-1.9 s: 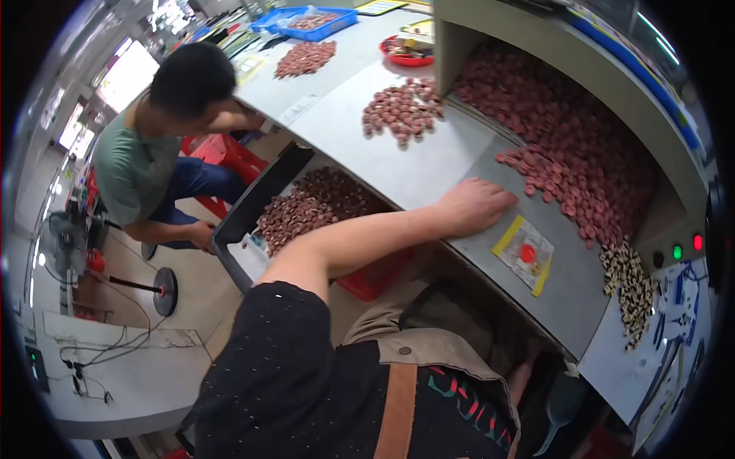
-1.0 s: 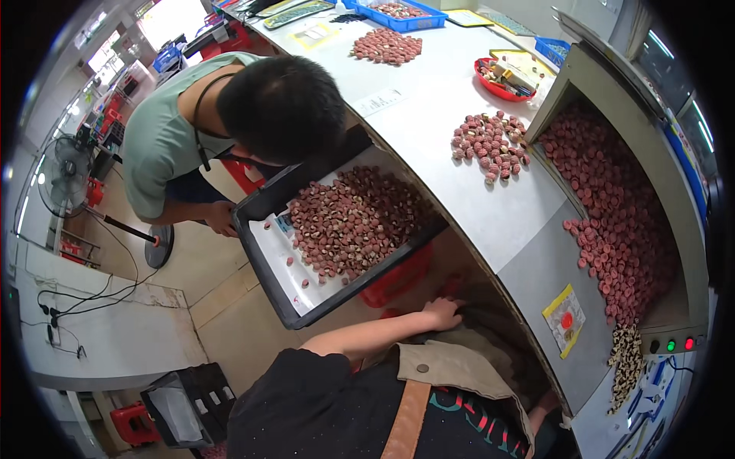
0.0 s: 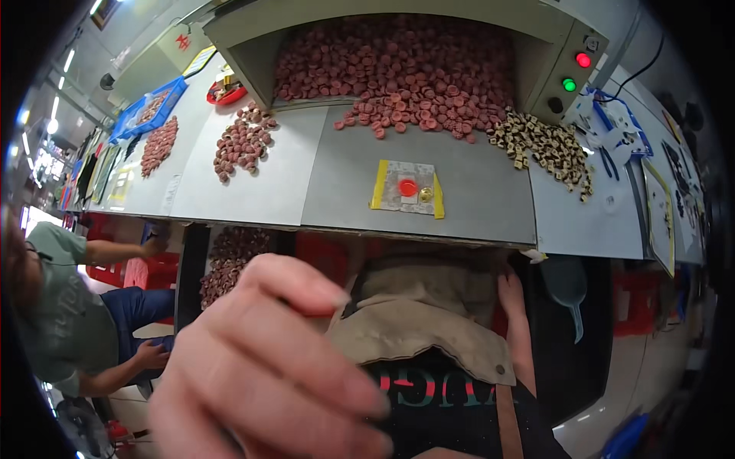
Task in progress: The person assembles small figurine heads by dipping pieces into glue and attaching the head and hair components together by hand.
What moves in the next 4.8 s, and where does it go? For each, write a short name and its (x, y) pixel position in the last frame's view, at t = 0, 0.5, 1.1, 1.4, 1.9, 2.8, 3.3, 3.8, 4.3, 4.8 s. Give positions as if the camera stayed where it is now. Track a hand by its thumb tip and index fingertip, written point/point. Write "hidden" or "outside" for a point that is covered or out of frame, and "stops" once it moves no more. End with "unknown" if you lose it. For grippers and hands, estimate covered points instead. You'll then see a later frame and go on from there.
cream figurine head: hidden hidden hidden hidden hidden hidden hidden (491, 162) (490, 158) (473, 163)
left hand: outside (300, 303)/(299, 246) (343, 141)/(337, 135) (336, 137)/(332, 132) (330, 128)/(328, 123) (324, 120)/(325, 114) (318, 122)/(319, 115) (364, 164)/(380, 154) (370, 171)/(389, 160) (368, 175)/(380, 161)
right hand: (500, 270)/(502, 264) (497, 273)/(495, 265) (506, 152)/(506, 144) (499, 147)/(500, 136) (494, 147)/(492, 136) (488, 157)/(487, 152) (499, 158)/(500, 153) (497, 175)/(499, 158) (494, 163)/(494, 154) (478, 166)/(477, 158)

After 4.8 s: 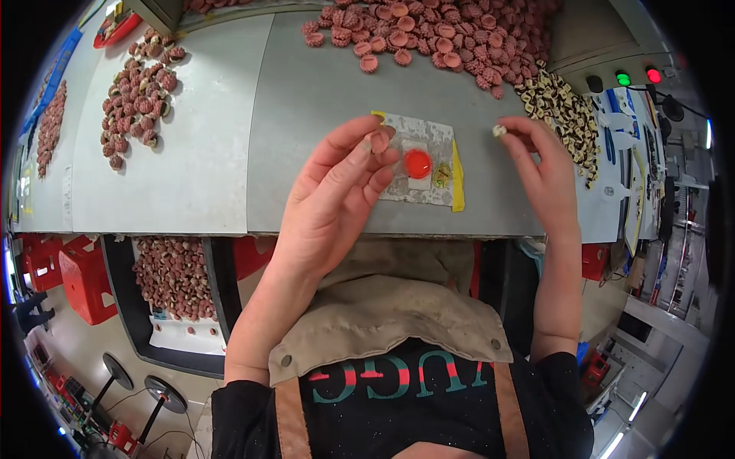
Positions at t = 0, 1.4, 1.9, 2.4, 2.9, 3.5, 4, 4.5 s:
pink figurine hair piece: (378, 141) (387, 149) (411, 164) (407, 171) (409, 178) (412, 173) (274, 72) (189, 30)
cream figurine head: (500, 131) (417, 164) (426, 164) (417, 173) (414, 189) (417, 182) (280, 78) (195, 32)
left hand: (356, 148)/(370, 117) (369, 153)/(383, 130) (397, 168)/(407, 146) (399, 186)/(404, 159) (416, 198)/(380, 124) (409, 189)/(392, 137) (193, 66)/(192, 43) (294, 90)/(297, 77)
right hand: (508, 139)/(505, 125) (431, 172)/(425, 154) (444, 169)/(431, 147) (421, 185)/(427, 161) (411, 198)/(418, 169) (427, 192)/(434, 156) (526, 145)/(531, 128) (534, 151)/(536, 140)

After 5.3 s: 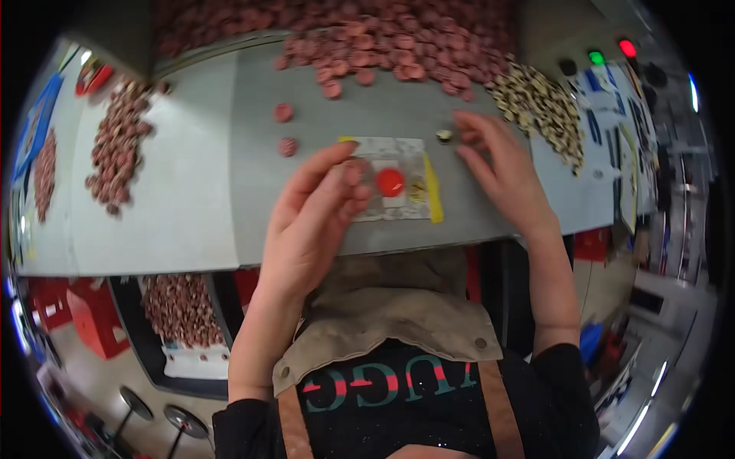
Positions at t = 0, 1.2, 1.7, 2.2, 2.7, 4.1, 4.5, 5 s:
pink figurine hair piece: (354, 173) (365, 165) (398, 136) (410, 134) (399, 167) hidden hidden hidden
cream figurine head: (444, 135) (429, 174) (430, 158) (430, 134) (405, 169) hidden hidden hidden
pink figurine hair piece: (287, 147) (287, 147) (287, 147) (287, 147) (287, 147) hidden (329, 163) (372, 169)
cream figurine head: hidden hidden hidden hidden hidden (511, 132) (462, 138) (471, 144)
left hand: (337, 175)/(353, 147) (341, 172)/(356, 141) (370, 140)/(384, 113) (394, 130)/(405, 116) (387, 170)/(384, 139) (313, 154)/(306, 135) (334, 178)/(326, 151) (346, 169)/(368, 142)
right hand: (468, 153)/(463, 120) (441, 175)/(437, 159) (442, 165)/(438, 146) (444, 135)/(434, 118) (400, 183)/(411, 145) (514, 140)/(520, 131) (461, 149)/(461, 138) (477, 155)/(478, 137)

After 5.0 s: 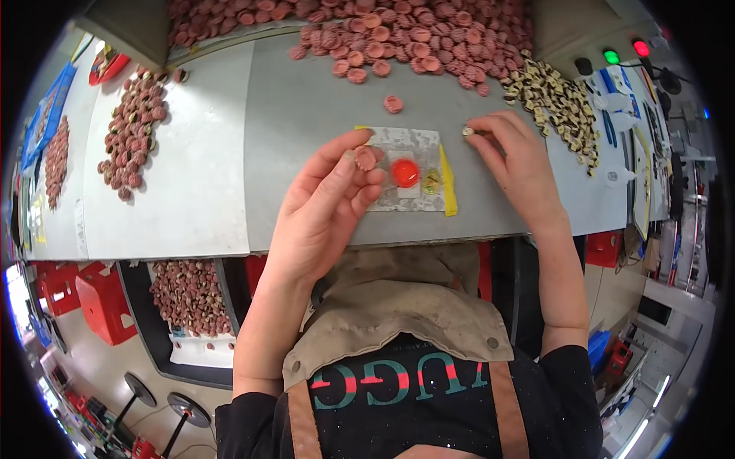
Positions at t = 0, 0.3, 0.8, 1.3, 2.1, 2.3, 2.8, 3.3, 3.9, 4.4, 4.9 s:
pink figurine hair piece: (365, 158) (364, 159) (368, 166) (392, 175) (396, 181) (394, 183) (396, 190) hidden hidden hidden hidden
cream figurine head: (467, 132) (427, 160) (401, 171) (422, 166) (406, 184) (405, 189) (403, 195) hidden hidden hidden hidden
white glue bottle: (619, 176) (619, 176) (619, 176) (619, 176) (619, 176) (619, 176) (619, 176) (619, 176) (619, 176) (604, 170) (483, 180)
left hand: (340, 160)/(362, 133) (342, 165)/(361, 137) (345, 168)/(360, 138) (373, 175)/(383, 155) (389, 195)/(396, 170) (386, 186)/(386, 151) (402, 207)/(367, 144) (283, 125)/(277, 114) (316, 67)/(325, 56) (382, 47)/(385, 35) (410, 100)/(407, 86)
right hand: (474, 143)/(474, 124) (446, 168)/(439, 153) (415, 178)/(409, 163) (433, 175)/(426, 153) (414, 193)/(412, 172) (403, 195)/(409, 160) (394, 197)/(401, 174) (457, 189)/(463, 155) (622, 186)/(636, 190) (586, 177)/(591, 161) (488, 205)/(497, 170)

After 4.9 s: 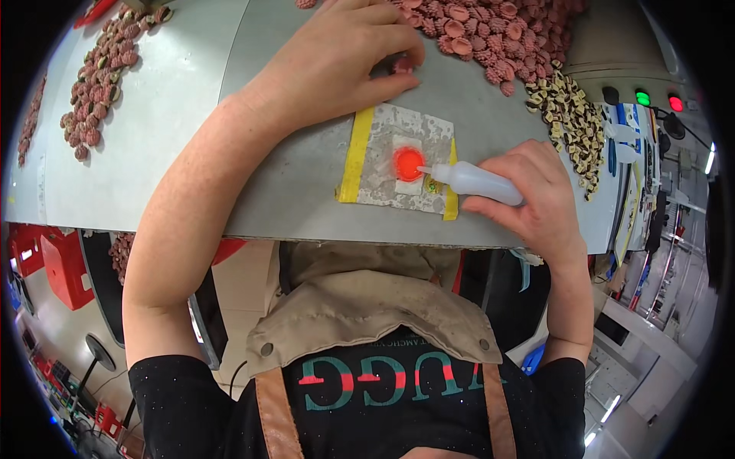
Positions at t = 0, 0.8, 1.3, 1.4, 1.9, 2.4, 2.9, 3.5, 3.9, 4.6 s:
pink figurine hair piece: (402, 67) hidden hidden hidden hidden (291, 135) (299, 149) (301, 135) (330, 155) (349, 167)
cream figurine head: hidden hidden hidden hidden hidden (446, 141) (433, 135) (332, 158) (340, 162) (349, 174)
white glue bottle: (480, 184) (496, 177) (599, 198) stops
left hand: (411, 74)/(412, 58) (394, 58)/(404, 34) (378, 45)/(385, 38) (369, 46)/(376, 39) (314, 10)/outside (254, 145)/(281, 107) (252, 158)/(285, 123) (261, 149)/(282, 114) (291, 166)/(305, 136) (327, 186)/(332, 158)
right hand: (474, 207)/(492, 172) (490, 197)/(505, 165) (588, 194)/(597, 197) (589, 195)/(599, 198) (535, 161)/(542, 156) (443, 155)/(447, 135) (440, 148)/(445, 133) (349, 166)/(342, 148) (349, 175)/(346, 146) (352, 187)/(359, 162)

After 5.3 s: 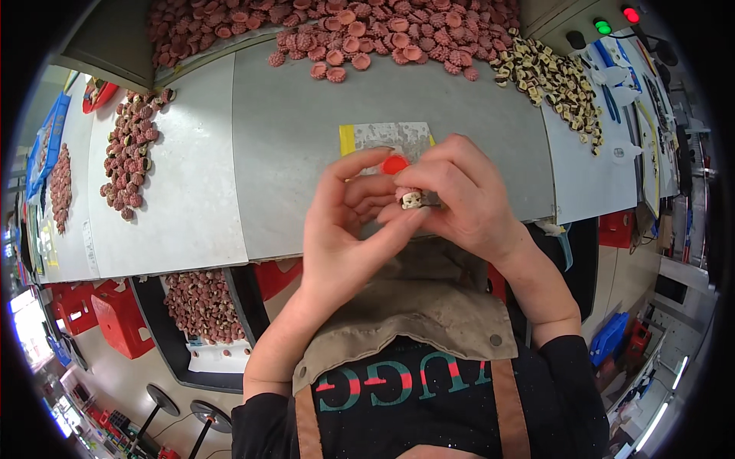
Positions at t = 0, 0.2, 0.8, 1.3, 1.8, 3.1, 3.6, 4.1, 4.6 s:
pink figurine hair piece: (405, 194) (406, 188) (210, 123) hidden hidden hidden hidden hidden hidden
cream figurine head: (411, 201) (412, 194) (216, 126) hidden hidden hidden hidden hidden hidden
pink figurine hair piece: hidden hidden hidden hidden (349, 152) (376, 164) (386, 162) (403, 191) (406, 176)
cream figurine head: hidden hidden (514, 74) (465, 130) (455, 121) (414, 164) (398, 162) (411, 192) (414, 181)
left hand: (409, 212)/(385, 158) (413, 210)/(389, 161) (218, 129)/(208, 106) (340, 106)/(336, 95) (352, 157)/(351, 127) (356, 167)/(367, 144) (386, 178)/(384, 152) (394, 195)/(378, 143) (418, 196)/(391, 142)
right hand: (398, 210)/(406, 182) (401, 203)/(408, 181) (520, 96)/(523, 75) (479, 134)/(473, 120) (474, 128)/(461, 108) (427, 174)/(422, 156) (409, 174)/(405, 151) (403, 208)/(403, 169) (405, 193)/(412, 168)

